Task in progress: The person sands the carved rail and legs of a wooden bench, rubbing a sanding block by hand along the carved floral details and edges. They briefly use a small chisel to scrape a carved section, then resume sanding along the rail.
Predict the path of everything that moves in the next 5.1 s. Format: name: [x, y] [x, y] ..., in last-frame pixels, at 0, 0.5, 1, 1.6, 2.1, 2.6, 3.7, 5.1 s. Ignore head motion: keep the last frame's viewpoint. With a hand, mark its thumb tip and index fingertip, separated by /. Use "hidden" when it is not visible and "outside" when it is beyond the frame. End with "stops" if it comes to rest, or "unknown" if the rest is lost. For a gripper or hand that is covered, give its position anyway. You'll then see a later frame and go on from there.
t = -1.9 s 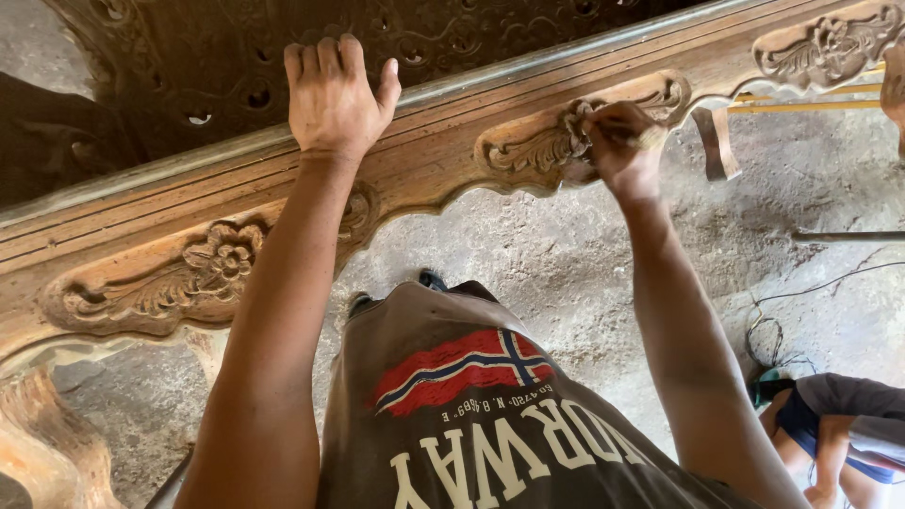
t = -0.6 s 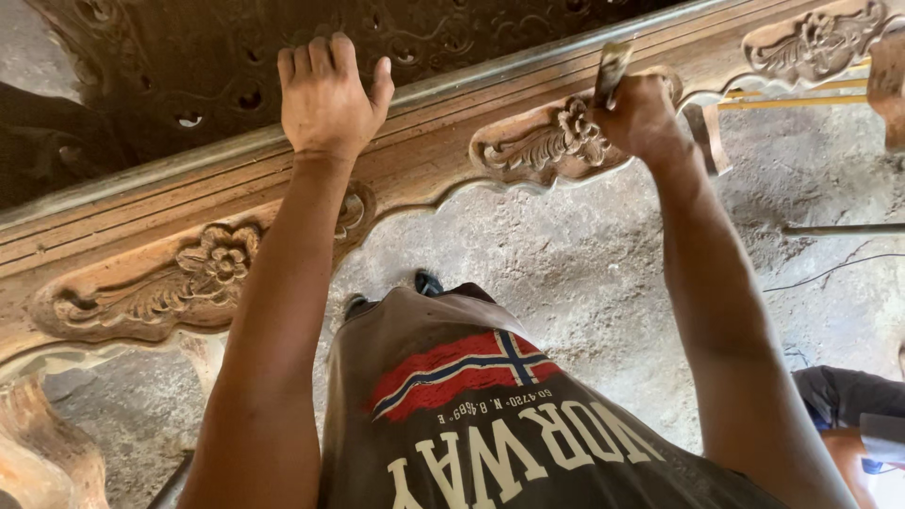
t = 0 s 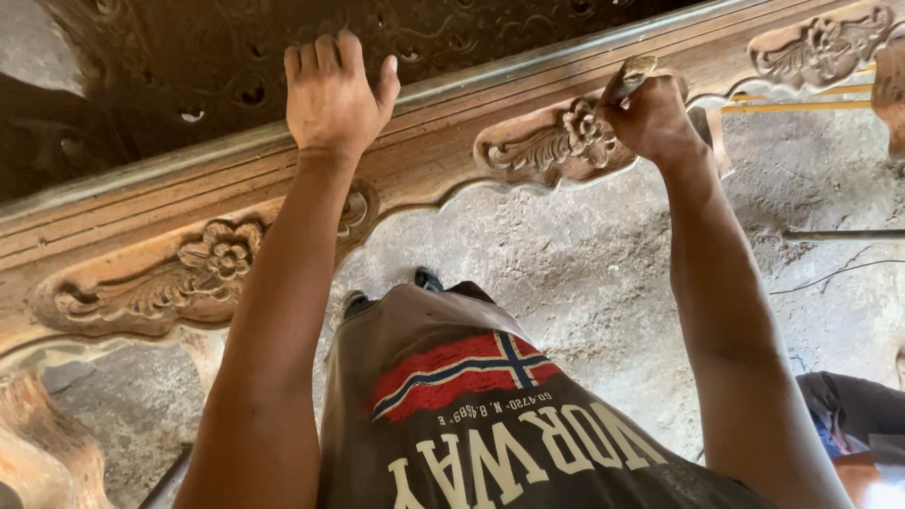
small chisel with wrapped handle: [626, 82] [619, 102] [666, 102] [615, 116] [690, 38] outside [651, 35] [814, 81]
left hand: [384, 62]/[344, 42] [389, 68]/[346, 51] [406, 62]/[364, 49] [424, 61]/[386, 45] [443, 50]/[403, 38] [482, 37]/[450, 22] [500, 24]/[472, 1] [481, 47]/[453, 38]
right hand: [601, 111]/[611, 110] [607, 110]/[608, 101] [610, 114]/[609, 117] [614, 79]/[614, 95] [676, 25]/[669, 35] outside/[692, 6] [671, 30]/[665, 22] [777, 92]/[782, 95]

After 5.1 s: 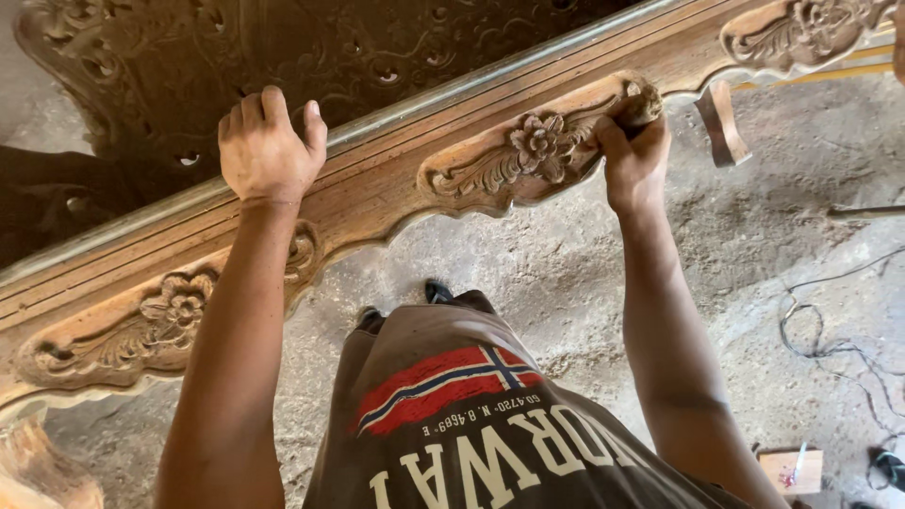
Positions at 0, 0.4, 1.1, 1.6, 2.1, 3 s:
small chisel with wrapped handle: [636, 109] [630, 102] [603, 152] [589, 171] [584, 187] [550, 200]
right hand: [608, 121]/[608, 124] [580, 112]/[579, 135] [574, 142]/[574, 149] [563, 172]/[568, 187] [554, 177]/[564, 193] [527, 187]/[524, 204]

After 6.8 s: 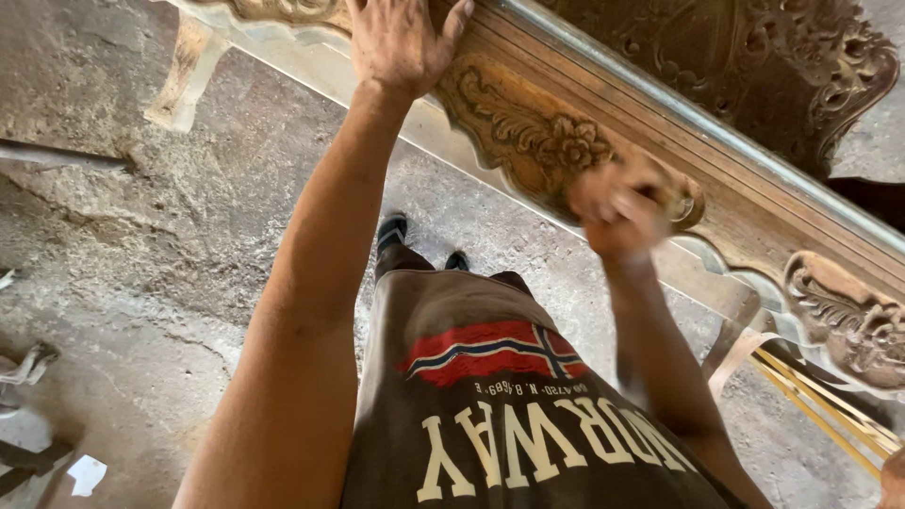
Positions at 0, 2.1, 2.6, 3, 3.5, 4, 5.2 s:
small chisel with wrapped handle: [643, 195] [790, 219] [750, 214] [736, 204] [693, 203] [753, 216] [745, 218]
right hand: [625, 180]/[623, 201] [778, 194]/[769, 220] [726, 202]/[750, 202] [680, 199]/[691, 209] [678, 201]/[681, 221] [688, 213]/[681, 238] [720, 195]/[710, 204]

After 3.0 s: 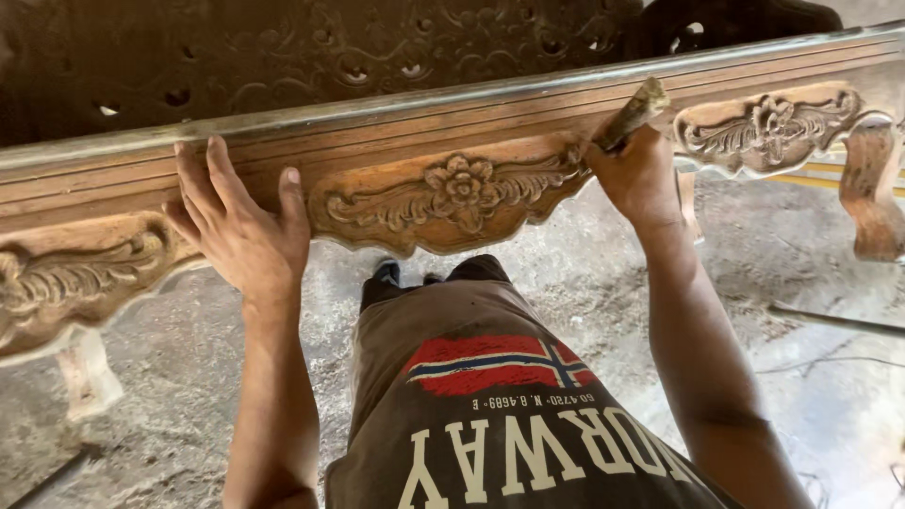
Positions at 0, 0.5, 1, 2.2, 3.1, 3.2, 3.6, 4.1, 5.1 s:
small chisel with wrapped handle: [628, 117] [594, 138] [645, 113] [641, 120] [697, 76] [651, 108] [626, 119] [669, 69] [696, 177]
left hand: [289, 167]/[208, 140] [328, 173]/[258, 129] [410, 190]/[365, 135] [397, 185]/[358, 132] [370, 169]/[332, 125] [360, 161]/[315, 126] [417, 171]/[368, 138] [506, 161]/[479, 118] [540, 166]/[532, 117]
right hand: [584, 143]/[597, 143] [582, 145]/[596, 157] [595, 145]/[605, 166] [609, 116]/[606, 127] [671, 99]/[670, 115] [674, 94]/[663, 112] [651, 100]/[636, 98] [654, 86]/[642, 84] [649, 150]/[654, 151]

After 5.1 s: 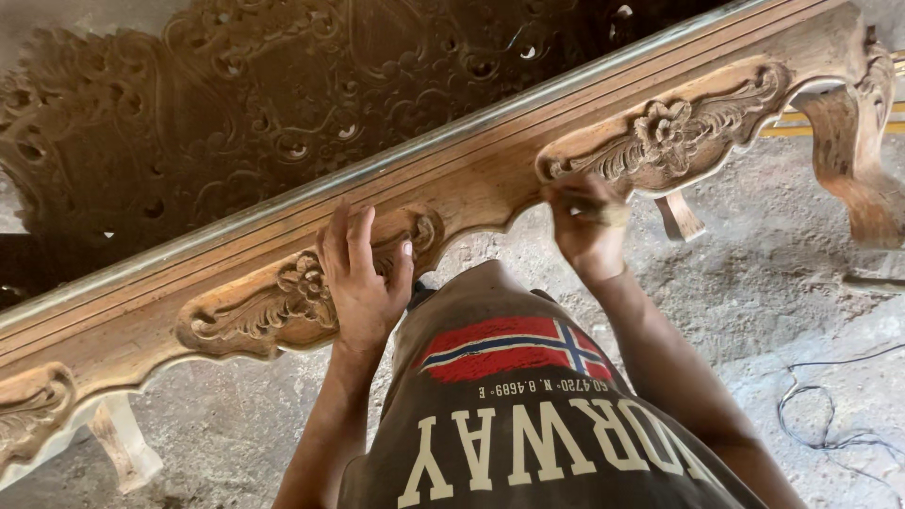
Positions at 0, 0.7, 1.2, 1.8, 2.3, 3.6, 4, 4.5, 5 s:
small chisel with wrapped handle: [594, 212] [670, 107] [588, 145] [619, 138] [649, 144] [678, 145] [696, 185] [648, 208] hidden
left hand: [405, 244]/[368, 207] [409, 253]/[376, 215] [412, 251]/[378, 213] [414, 253]/[378, 215] [415, 253]/[383, 215] [413, 235]/[384, 199] [421, 234]/[391, 196] [477, 206]/[451, 164] [513, 230]/[511, 185]
right hand: [538, 191]/[540, 193] [619, 118]/[615, 123] [583, 122]/[594, 133] [650, 98]/[658, 112] [647, 129]/[636, 136] [656, 137]/[644, 142] [645, 176]/[654, 173] [714, 148]/[700, 158] [650, 151]/[658, 127]

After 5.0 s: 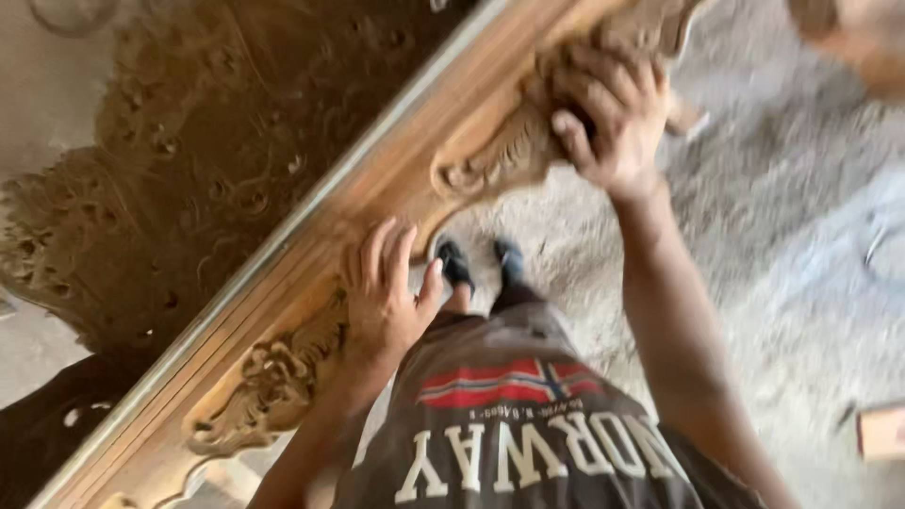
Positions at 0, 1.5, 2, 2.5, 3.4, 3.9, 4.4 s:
carved wooden bench: [276, 370] [276, 370] [290, 375] [319, 379] [365, 379] [422, 374] [420, 340]
left hand: [438, 262]/[413, 223] [691, 178]/[690, 143] [632, 62]/[587, 27] [624, 56]/[573, 13] [616, 81]/[573, 25] [627, 85]/[582, 25] [622, 211]/[632, 180]
right hand: [553, 123]/[560, 82] [887, 143]/outside [794, 76]/[866, 15] [821, 41]/outside [827, 48]/[867, 4] [830, 54]/[873, 4] [727, 166]/[733, 141]

